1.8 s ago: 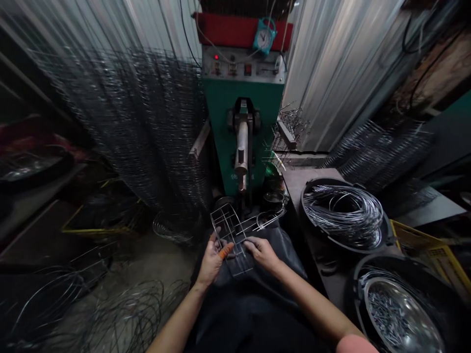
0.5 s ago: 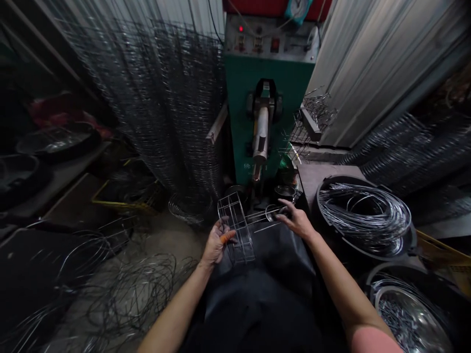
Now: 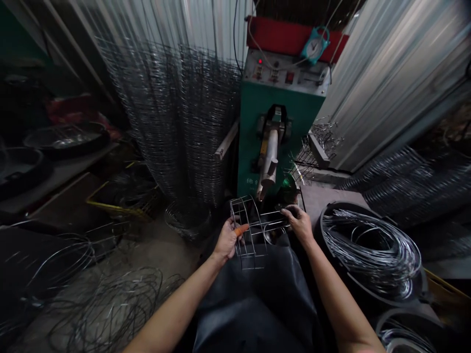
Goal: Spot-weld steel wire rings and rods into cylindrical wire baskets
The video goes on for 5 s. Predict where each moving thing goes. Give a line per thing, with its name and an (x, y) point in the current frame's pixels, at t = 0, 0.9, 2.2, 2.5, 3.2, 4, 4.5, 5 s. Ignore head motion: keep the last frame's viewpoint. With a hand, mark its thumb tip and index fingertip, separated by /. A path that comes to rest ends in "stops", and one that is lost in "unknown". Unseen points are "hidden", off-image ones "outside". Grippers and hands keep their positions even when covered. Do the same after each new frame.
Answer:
steel wire basket: (250, 231) (252, 221) (253, 221) (252, 219) (251, 213) (239, 229) (232, 244) (255, 305)
left hand: (249, 224)/(239, 218) (252, 209)/(242, 207) (253, 208)/(243, 205) (252, 208)/(242, 205) (250, 201)/(240, 198) (224, 226)/(225, 218) (196, 231)/(200, 217) (250, 202)/(250, 189)
right hand: (283, 210)/(284, 212) (278, 196)/(280, 200) (278, 200)/(279, 197) (274, 208)/(277, 196) (270, 201)/(271, 192) (290, 231)/(291, 212) (299, 221)/(297, 219) (285, 203)/(283, 196)

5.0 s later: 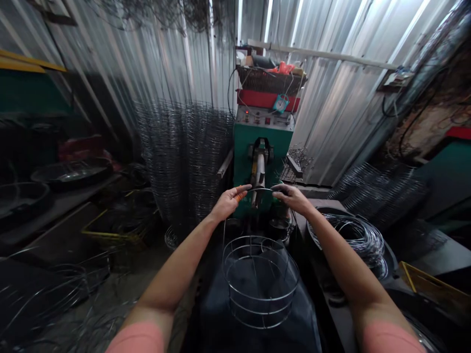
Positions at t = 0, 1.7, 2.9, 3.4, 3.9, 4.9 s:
steel wire basket: (259, 270) (254, 274) (254, 273) (254, 272) (238, 264) (239, 245)
left hand: (249, 196)/(248, 189) (246, 210)/(252, 207) (220, 282)/(226, 290) (221, 275)/(228, 279) (217, 271)/(213, 271) (234, 251)/(227, 252)

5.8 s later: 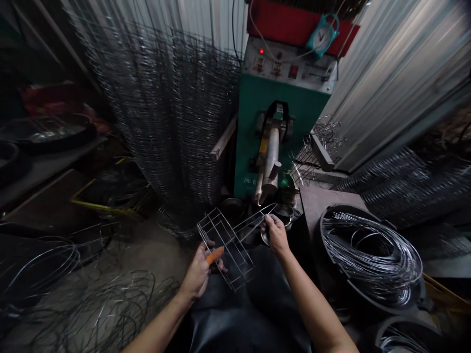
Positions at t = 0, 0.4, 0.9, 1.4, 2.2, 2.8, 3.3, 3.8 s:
steel wire basket: (228, 245) (231, 243) (229, 238) (228, 240) (249, 280) (241, 266) (237, 258) (226, 266)
left hand: (220, 254)/(213, 244) (221, 247)/(214, 237) (226, 249)/(216, 241) (223, 241)/(216, 236) unknown
right hand: (266, 215)/(265, 222) (264, 206)/(263, 213) (258, 252)/(252, 257) (255, 250)/(250, 255) (288, 293)/(277, 276) outside outside (281, 249)/(281, 254)

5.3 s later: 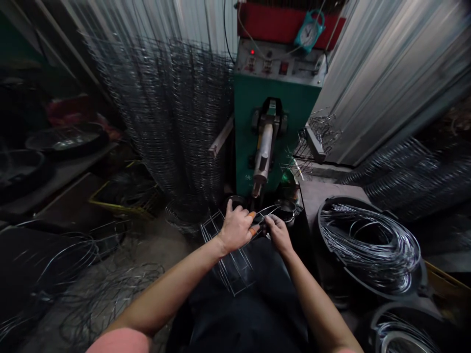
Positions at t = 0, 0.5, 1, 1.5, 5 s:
steel wire basket: (230, 253) (230, 237) (231, 236) (227, 231) (221, 227)
small metal piece: (264, 218) (260, 205) (258, 199) hidden hidden
left hand: (260, 227)/(259, 218) (257, 213)/(257, 209) (256, 205)/(255, 204) (254, 204)/(252, 202) (182, 199)/(189, 207)
right hand: (265, 216)/(264, 224) (262, 204)/(260, 210) (261, 199)/(259, 204) (251, 238)/(247, 243) (279, 230)/(273, 220)

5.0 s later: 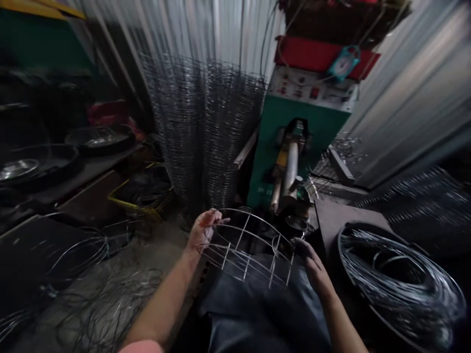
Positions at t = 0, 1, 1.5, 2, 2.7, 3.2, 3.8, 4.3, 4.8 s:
steel wire basket: (247, 247) (281, 282) hidden hidden (261, 265) (243, 277) (246, 284) (235, 288) (249, 284)
U-shaped steel wire rod: hidden hidden (421, 270) outside (301, 256) (291, 268) (273, 267) (253, 277) (279, 252)
left hand: (212, 213)/(216, 221) (281, 281)/(273, 262) unknown
right hand: (307, 258)/(297, 245) (403, 274)/(407, 270) (428, 280)/(425, 278) outside (334, 276)/(325, 271) (321, 277)/(313, 271) (289, 275)/(285, 273) (259, 282)/(257, 276) (295, 272)/(290, 262)

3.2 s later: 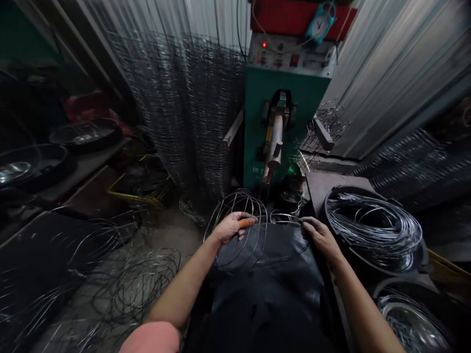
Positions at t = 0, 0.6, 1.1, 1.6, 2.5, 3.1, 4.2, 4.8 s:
steel wire basket: (239, 230) (241, 233) (233, 238) (245, 236) (255, 203) (257, 200) stops
U-shaped steel wire rod: (278, 220) (262, 219) (248, 230) (269, 211) (274, 190) (275, 187) (276, 185) (282, 187)
left hand: (256, 220)/(255, 220) (239, 218)/(248, 217) (240, 239)/(237, 228) unknown
right hand: (303, 223)/(297, 221) (276, 223)/(273, 223) (253, 233)/(251, 230) (284, 225)/(279, 218) (285, 190)/(281, 190) (286, 187)/(282, 186) (285, 186)/(282, 185) (268, 206)/(259, 204)

